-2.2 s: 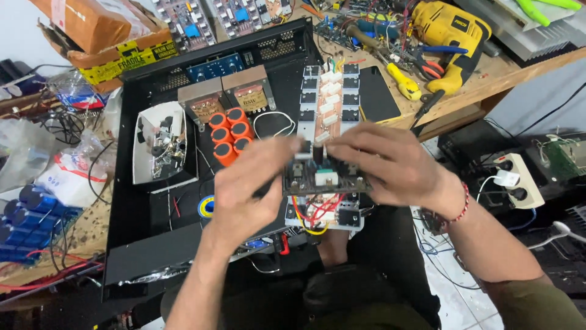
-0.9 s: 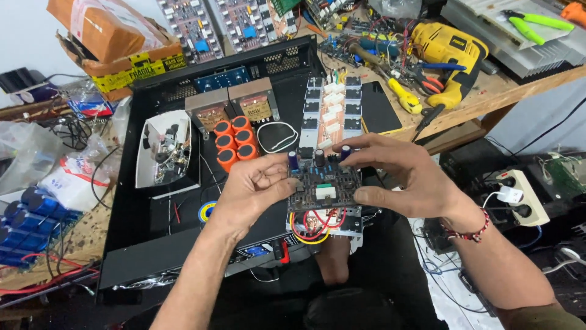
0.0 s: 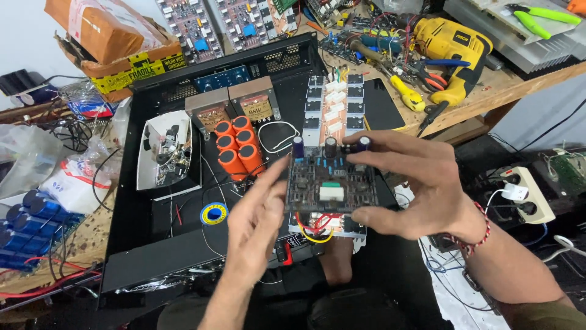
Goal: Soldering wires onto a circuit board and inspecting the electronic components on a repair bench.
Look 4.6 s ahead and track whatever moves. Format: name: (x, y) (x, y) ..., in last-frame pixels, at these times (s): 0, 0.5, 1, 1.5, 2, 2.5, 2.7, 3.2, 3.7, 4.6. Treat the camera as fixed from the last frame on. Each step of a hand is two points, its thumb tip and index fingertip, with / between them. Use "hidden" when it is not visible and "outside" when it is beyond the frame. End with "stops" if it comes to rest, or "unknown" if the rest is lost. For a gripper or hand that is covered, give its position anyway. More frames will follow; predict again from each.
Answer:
small black circuit board with capacitors and attached wires: (331, 182) (324, 179) (327, 178) (326, 182) (329, 174) (335, 168) (334, 166) (334, 165) (332, 162) (335, 154)
left hand: (277, 206)/(283, 161) (321, 228)/(316, 202) (323, 220)/(316, 200) (308, 216)/(286, 190) (320, 198)/(313, 173) (314, 234)/(280, 178) (332, 234)/(275, 180) (324, 202)/(291, 168) (324, 198)/(302, 159) (321, 245)/(295, 214)
right hand: (355, 211)/(351, 157) (351, 200)/(340, 154) (353, 209)/(349, 153) (356, 211)/(350, 154) (354, 200)/(352, 147) (359, 195)/(361, 142) (356, 194)/(358, 140) (358, 191)/(358, 138) (352, 188)/(356, 134) (353, 181)/(360, 129)

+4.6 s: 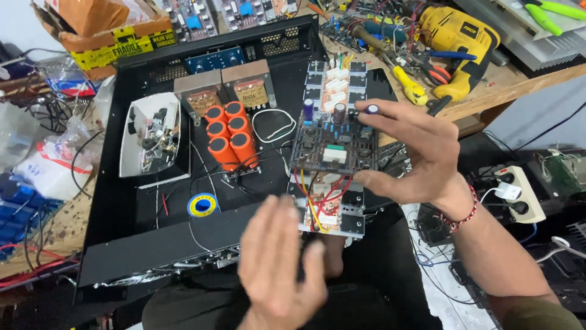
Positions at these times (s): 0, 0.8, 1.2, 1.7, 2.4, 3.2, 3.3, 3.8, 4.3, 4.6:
small black circuit board with capacitors and attached wires: (335, 146) (332, 145) (330, 152) (328, 179) (327, 157) (310, 160) (304, 158) (317, 161) (321, 156) (323, 165)
left hand: (316, 243)/(290, 209) (335, 263)/(313, 219) (373, 267)/(336, 201) (356, 252)/(334, 208) (278, 208)/(247, 160) (320, 213)/(317, 107) (314, 207)/(298, 101) (332, 213)/(296, 106) (337, 202)/(306, 108) (323, 216)/(314, 106)
right hand: (354, 175)/(364, 119) (350, 173)/(362, 117) (349, 181)/(358, 122) (349, 210)/(354, 152) (355, 182)/(354, 116) (345, 190)/(354, 92) (358, 193)/(369, 139) (310, 217)/(322, 223) (328, 229)/(330, 223) (328, 223)/(335, 227)

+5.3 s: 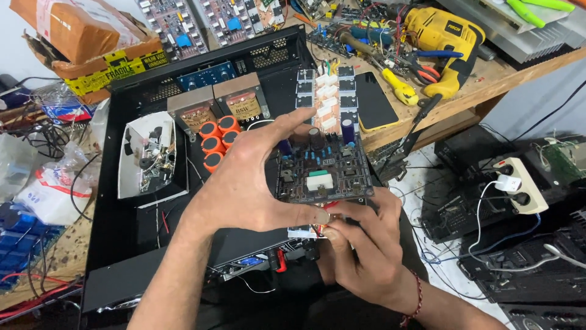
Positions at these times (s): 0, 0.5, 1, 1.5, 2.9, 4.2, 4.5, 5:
small black circuit board with capacitors and attached wires: (321, 170) (331, 162) (336, 162) (340, 162) (341, 156) (351, 157) (350, 155) (354, 179)
left hand: (325, 222)/(315, 108) (334, 210)/(323, 105) (340, 207)/(332, 113) (344, 207)/(328, 115) (347, 198)/(326, 110) (362, 191)/(344, 112) (359, 188)/(344, 110) (359, 210)/(352, 130)
right hand: (333, 233)/(331, 228) (345, 245)/(350, 225) (335, 235)/(337, 228) (314, 235)/(339, 216) (329, 237)/(341, 224) (368, 205)/(365, 197) (340, 248)/(338, 231) (342, 244)/(346, 229)

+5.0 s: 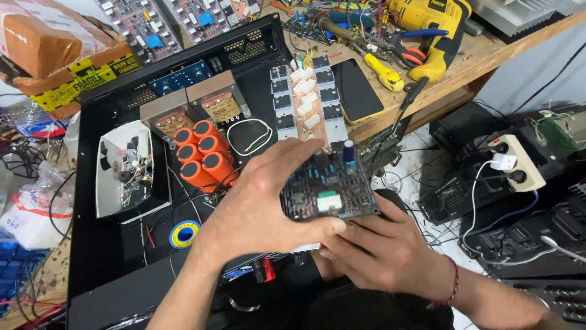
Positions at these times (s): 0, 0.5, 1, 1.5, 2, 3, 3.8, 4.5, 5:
small black circuit board with capacitors and attached wires: (327, 188) (330, 183) (329, 183) (326, 182) (321, 177) (325, 183) (328, 179) (327, 177) (333, 188)
left hand: (335, 221)/(322, 134) (340, 218)/(324, 140) (341, 214)/(324, 138) (340, 213)/(323, 140) (331, 209)/(314, 135) (338, 215)/(317, 139) (341, 210)/(319, 140) (342, 208)/(321, 141) (343, 221)/(326, 145)
right hand: (322, 255)/(325, 239) (369, 265)/(362, 250) (342, 259)/(339, 231) (356, 267)/(352, 242) (308, 268)/(307, 240) (315, 262)/(341, 225) (363, 219)/(363, 209) (356, 193)/(362, 197) (357, 194)/(354, 193)

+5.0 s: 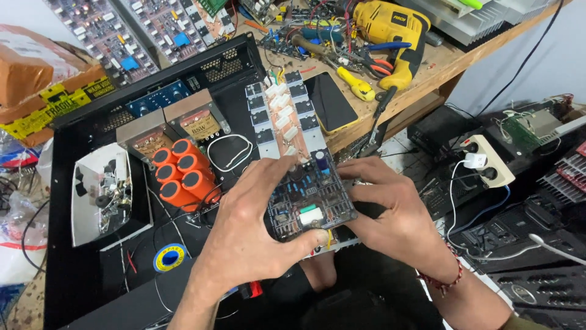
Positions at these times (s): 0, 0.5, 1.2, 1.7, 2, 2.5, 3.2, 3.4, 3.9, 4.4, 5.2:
left hand: (320, 231)/(298, 158) (324, 231)/(301, 158) (326, 230)/(304, 161) (321, 226)/(307, 154) (322, 226)/(307, 153) (323, 223)/(305, 153) (321, 225)/(307, 154) (322, 225)/(305, 152) (323, 224)/(304, 154) (307, 245)/(295, 156) (272, 211)/(270, 159)
right hand: (333, 203)/(330, 202) (323, 230)/(334, 202) (344, 236)/(352, 201) (346, 237)/(360, 192) (342, 238)/(356, 196) (352, 234)/(356, 194) (356, 221)/(354, 204) (354, 217)/(354, 203) (334, 228)/(333, 187) (329, 223)/(312, 205) (322, 218)/(312, 206)

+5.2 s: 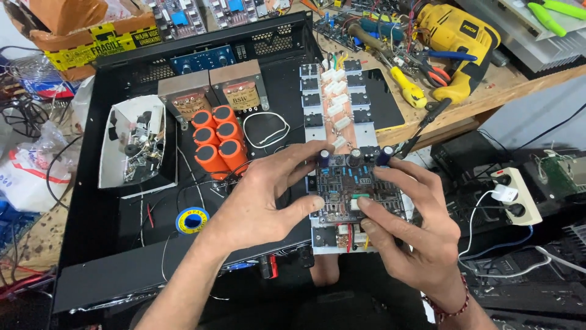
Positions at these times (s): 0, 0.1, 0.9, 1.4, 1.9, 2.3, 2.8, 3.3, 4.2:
left hand: (320, 198)/(328, 144) (319, 198)/(327, 143) (329, 213)/(345, 137) (364, 212)/(358, 139) (357, 213)/(359, 139) (357, 214)/(358, 138) (355, 215)/(394, 161) (353, 216)/(391, 176) (367, 258)/(369, 246)
right hand: (369, 217)/(362, 202) (369, 218)/(362, 203) (368, 215)/(360, 200) (416, 225)/(423, 198) (412, 217)/(401, 216) (411, 219)/(406, 209) (407, 216)/(397, 216) (412, 224)/(406, 205) (390, 217)/(398, 215)

